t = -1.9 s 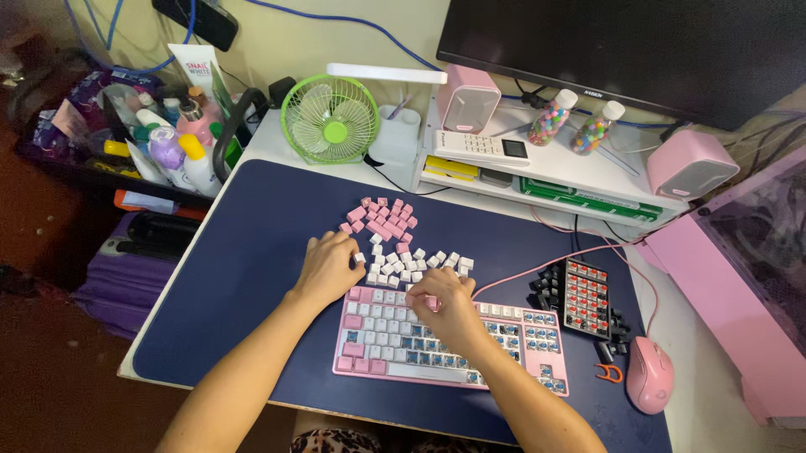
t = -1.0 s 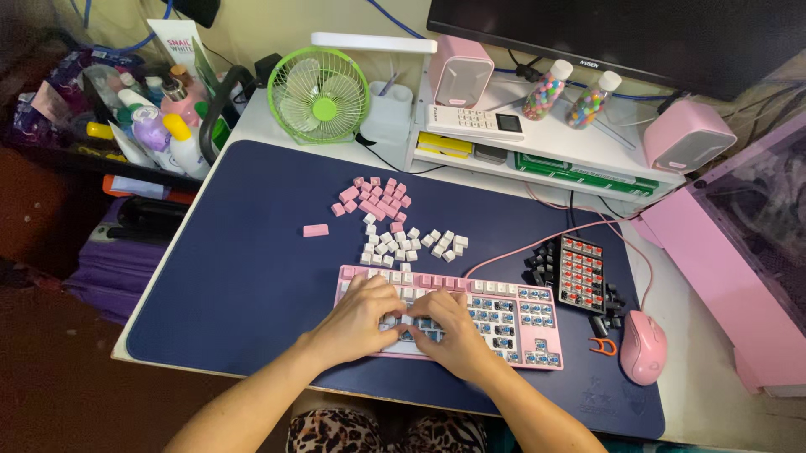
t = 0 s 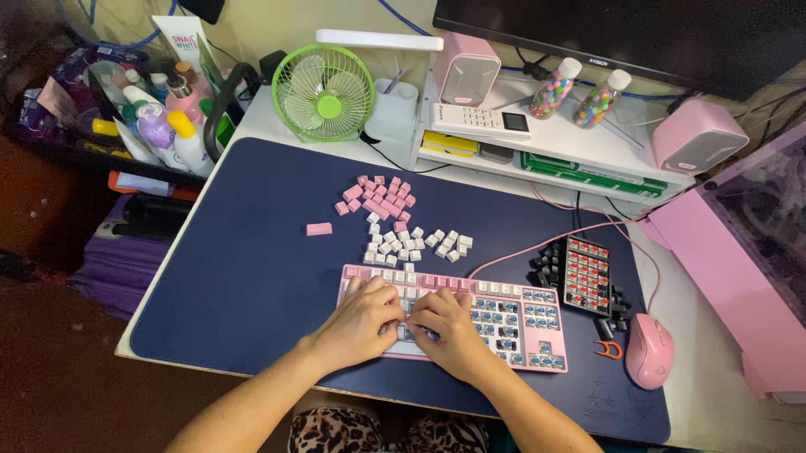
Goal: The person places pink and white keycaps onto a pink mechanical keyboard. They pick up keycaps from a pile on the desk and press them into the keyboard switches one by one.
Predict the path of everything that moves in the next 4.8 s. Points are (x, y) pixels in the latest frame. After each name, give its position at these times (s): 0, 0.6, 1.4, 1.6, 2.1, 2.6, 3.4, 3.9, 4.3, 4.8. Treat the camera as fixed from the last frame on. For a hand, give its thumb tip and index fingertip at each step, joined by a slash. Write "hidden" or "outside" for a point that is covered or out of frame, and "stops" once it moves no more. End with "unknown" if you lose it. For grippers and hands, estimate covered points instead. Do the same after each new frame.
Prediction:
white keycap: (368, 257) (368, 257) (368, 257) (369, 256) (390, 276) (409, 321) (413, 322) (410, 323) stops
left hand: (392, 329)/(398, 325) (372, 285)/(377, 281) (365, 268)/(366, 253) (364, 265)/(368, 252) (384, 288)/(384, 271) (404, 339)/(403, 317) (403, 339)/(411, 329) (402, 337)/(403, 334) stops
right hand: (412, 333)/(410, 326) (416, 309)/(414, 303) (406, 268)/(401, 261) (405, 272)/(400, 264) (397, 294)/(395, 270) (417, 338)/(416, 318) (419, 339)/(420, 333) (414, 342)/(414, 337) (405, 341)/(407, 338) (412, 342)/(410, 338)

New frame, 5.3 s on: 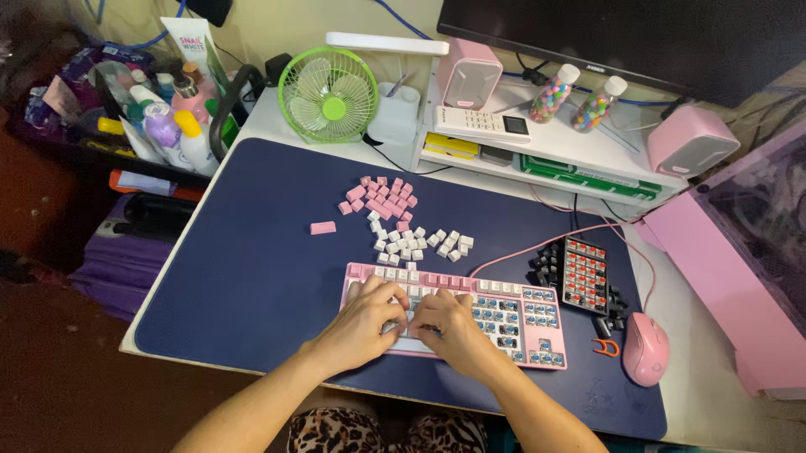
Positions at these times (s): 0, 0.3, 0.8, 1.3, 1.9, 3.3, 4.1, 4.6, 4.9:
white keycap: (375, 226) (375, 226) (375, 226) (375, 226) (372, 226) (413, 285) (421, 306) (420, 306) hidden
left hand: (401, 334)/(400, 329) (401, 331)/(403, 326) (384, 317)/(395, 316) (353, 238)/(359, 224) (374, 235)/(374, 222) (410, 297)/(413, 281) (416, 318)/(415, 310) (411, 313)/(414, 309) (412, 313)/(414, 308)
right hand: (415, 338)/(414, 334) (428, 327)/(423, 322) (427, 305)/(423, 298) (405, 239)/(396, 234) (399, 236)/(390, 229) (419, 289)/(418, 277) (425, 321)/(426, 304) (425, 318)/(424, 304) (424, 312)/(422, 303)

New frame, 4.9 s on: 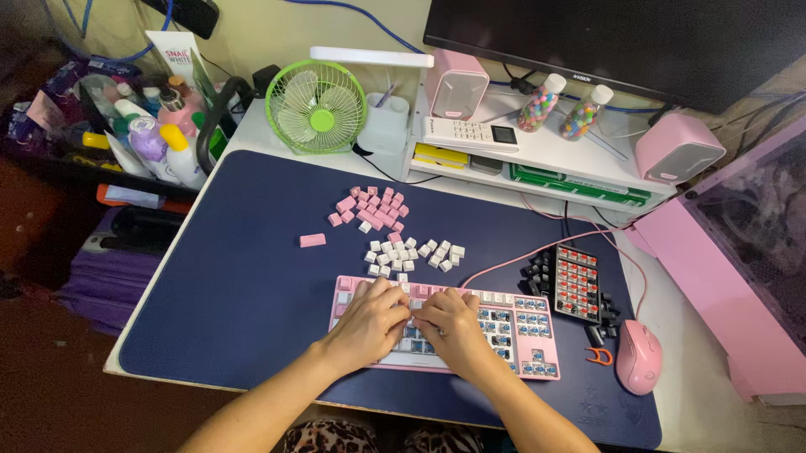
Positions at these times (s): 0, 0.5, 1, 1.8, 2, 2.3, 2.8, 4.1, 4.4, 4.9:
white keycap: (383, 259) (383, 259) (383, 259) (383, 259) (383, 259) (383, 259) hidden (383, 273) (406, 309) (407, 324)
left hand: (404, 326)/(407, 322) (401, 327)/(400, 326) (399, 323)/(404, 325) (356, 261)/(361, 254) (362, 260)/(372, 256) (361, 262)/(371, 260) (356, 266)/(364, 255) (377, 276)/(382, 265) (401, 312)/(406, 303) (399, 327)/(400, 322)
right hand: (417, 324)/(415, 316) (416, 328)/(416, 324) (416, 328)/(415, 324) (416, 295)/(414, 292) (410, 276)/(406, 273) (388, 263)/(388, 263) (381, 264)/(380, 259) (405, 292)/(411, 282) (416, 338)/(418, 327) (412, 343)/(414, 337)

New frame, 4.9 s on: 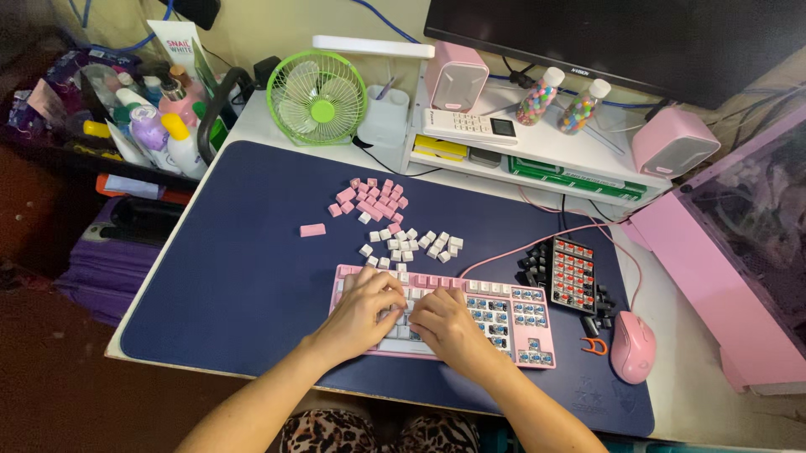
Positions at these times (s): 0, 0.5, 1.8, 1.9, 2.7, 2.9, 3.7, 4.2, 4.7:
white keycap: (365, 250) (365, 250) (365, 250) (365, 250) (385, 260) (405, 290) (419, 330) (418, 333) hidden
left hand: (399, 315)/(400, 310) (403, 323)/(406, 319) (350, 254)/(358, 245) (355, 255)/(363, 244) (383, 272)/(383, 255) (401, 304)/(402, 287) (414, 344)/(413, 337) (410, 340)/(410, 337) (403, 340)/(410, 340)
right hand: (413, 330)/(414, 325) (417, 332)/(415, 326) (398, 270)/(397, 267) (398, 267)/(394, 263) (397, 281)/(396, 260) (410, 306)/(412, 285) (422, 347)/(424, 331) (425, 342)/(423, 336) (439, 343)/(422, 339)

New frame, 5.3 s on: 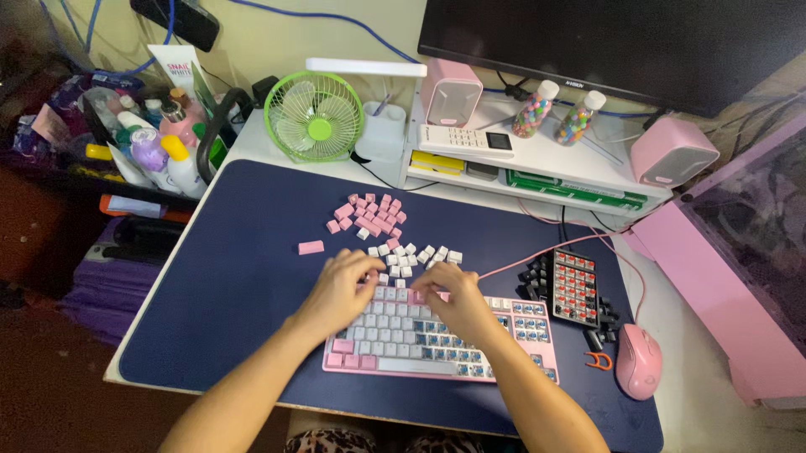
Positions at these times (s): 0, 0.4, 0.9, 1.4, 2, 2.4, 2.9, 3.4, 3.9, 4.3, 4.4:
white keycap: (363, 233) (365, 235) (362, 240) (415, 304) (424, 326) (423, 326) hidden hidden hidden hidden hidden
left hand: (374, 279)/(380, 271) (360, 240)/(367, 234) (360, 247)/(362, 238) (414, 319)/(413, 303) (418, 333)/(415, 333) (418, 335)/(418, 330) (411, 329)/(417, 325) (409, 328)/(417, 326) (402, 326)/(416, 326) (379, 287)/(387, 284) (365, 274)/(370, 269)
right hand: (424, 295)/(417, 292) (403, 275)/(397, 270) (404, 271)/(403, 268) (425, 320)/(423, 298) (428, 336)/(429, 326) (426, 336)/(428, 325) (425, 334)/(427, 326) (432, 335)/(427, 328) (434, 337)/(425, 330) (427, 306)/(424, 302) (420, 290)/(415, 284)

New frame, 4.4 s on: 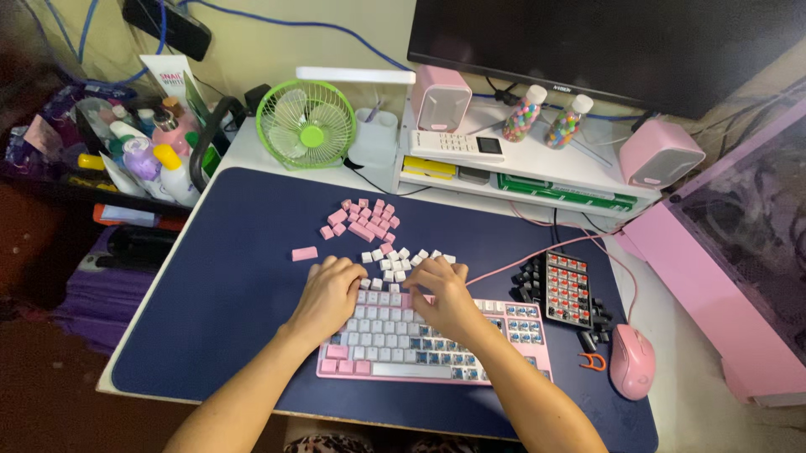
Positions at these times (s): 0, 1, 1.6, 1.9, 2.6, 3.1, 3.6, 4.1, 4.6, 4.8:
white keycap: (377, 284) (372, 274) (396, 299) (414, 329) (415, 334) hidden hidden hidden hidden hidden
left hand: (359, 281)/(365, 276) (364, 275)/(365, 273) (396, 300)/(400, 297) (405, 335)/(409, 330) (401, 346)/(410, 344) (400, 345)/(408, 344) (382, 301)/(390, 297) (367, 285)/(369, 270) (365, 277)/(371, 269) (368, 277)/(369, 268)
right hand: (413, 296)/(408, 291) (380, 283)/(376, 272) (405, 314)/(408, 296) (420, 348)/(421, 333) (420, 347)/(419, 335) (423, 346)/(421, 342) (418, 331)/(419, 329) (398, 304)/(399, 302) (403, 299)/(400, 293) (404, 300)/(401, 293)

